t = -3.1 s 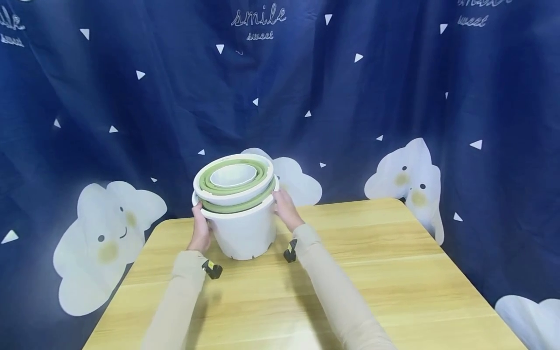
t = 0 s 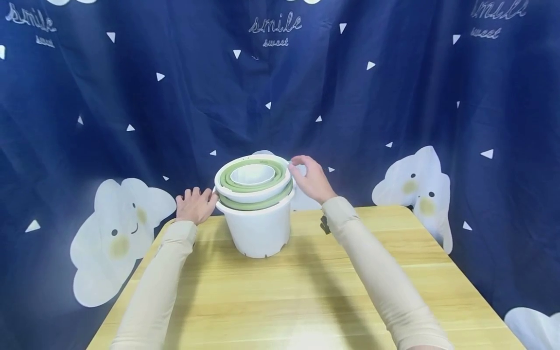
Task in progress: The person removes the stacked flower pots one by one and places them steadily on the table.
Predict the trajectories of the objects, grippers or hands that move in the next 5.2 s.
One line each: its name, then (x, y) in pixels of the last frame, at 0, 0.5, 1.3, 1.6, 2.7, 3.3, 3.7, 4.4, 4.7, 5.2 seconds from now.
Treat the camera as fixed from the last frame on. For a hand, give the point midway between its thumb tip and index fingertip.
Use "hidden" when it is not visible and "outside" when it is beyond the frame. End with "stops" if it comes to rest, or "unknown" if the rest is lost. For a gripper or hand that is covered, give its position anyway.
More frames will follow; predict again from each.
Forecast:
small white flower pot: (253, 174) (253, 174) (252, 175) (251, 174) (251, 163) (265, 153) (286, 146) (319, 159) (321, 170) (320, 188)
right hand: (289, 164) (255, 176) (253, 188) (252, 185) (259, 165) (272, 150) (294, 142) (323, 158) (323, 171) (322, 190)

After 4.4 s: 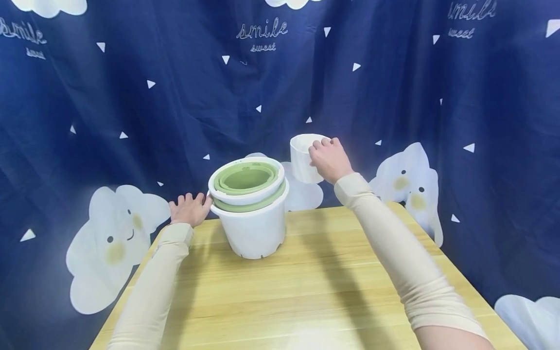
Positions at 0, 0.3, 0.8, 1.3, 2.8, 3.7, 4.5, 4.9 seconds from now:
small white flower pot: (309, 158) (311, 170) (311, 187) (309, 200) (306, 209) stops
right hand: (312, 158) (314, 170) (314, 190) (311, 202) (309, 213) (308, 214) (298, 183) (278, 169)

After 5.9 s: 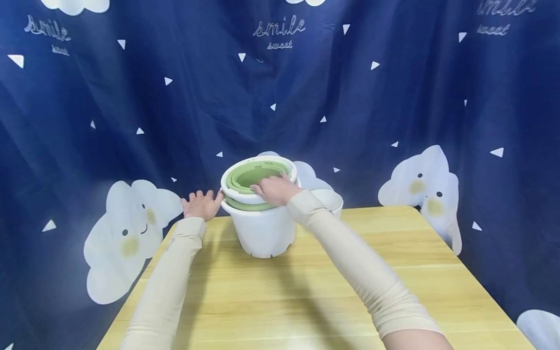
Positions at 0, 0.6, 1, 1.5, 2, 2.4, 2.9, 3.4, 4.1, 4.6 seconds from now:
small green flower pot with label: (259, 176) (260, 175) (259, 176) (259, 174) (260, 171) (261, 171) (261, 169) (264, 162) (268, 152) (281, 144)
right hand: (256, 192) (254, 192) (251, 188) (249, 182) (252, 175) (258, 171) (262, 167) (266, 157) (272, 145) (286, 139)

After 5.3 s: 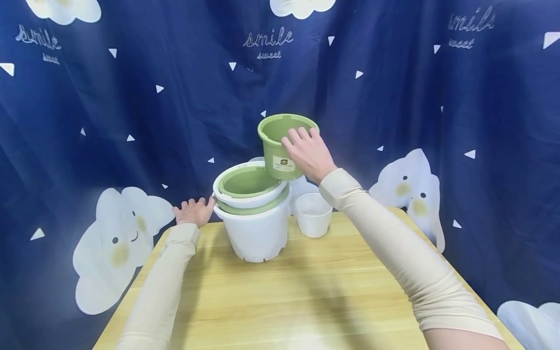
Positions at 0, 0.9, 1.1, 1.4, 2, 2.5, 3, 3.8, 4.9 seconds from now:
small green flower pot with label: (288, 147) (302, 146) (308, 148) (317, 152) (340, 160) (351, 171) (355, 178) (354, 192) (351, 204)
right hand: (290, 143) (306, 144) (311, 146) (320, 149) (340, 159) (349, 169) (353, 176) (352, 191) (349, 203)

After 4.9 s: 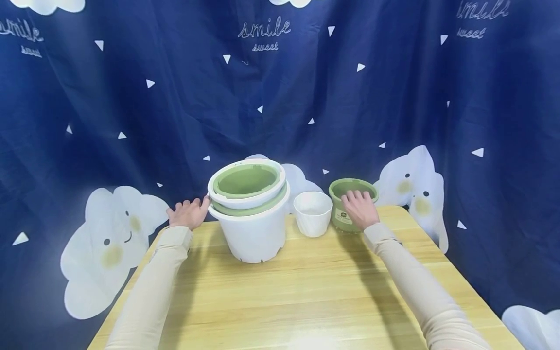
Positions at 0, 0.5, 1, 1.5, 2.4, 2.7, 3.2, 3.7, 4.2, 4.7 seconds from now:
right hand: (350, 203) (349, 206) (348, 206) (348, 207) (324, 187) (304, 180) (265, 185) (250, 195) stops

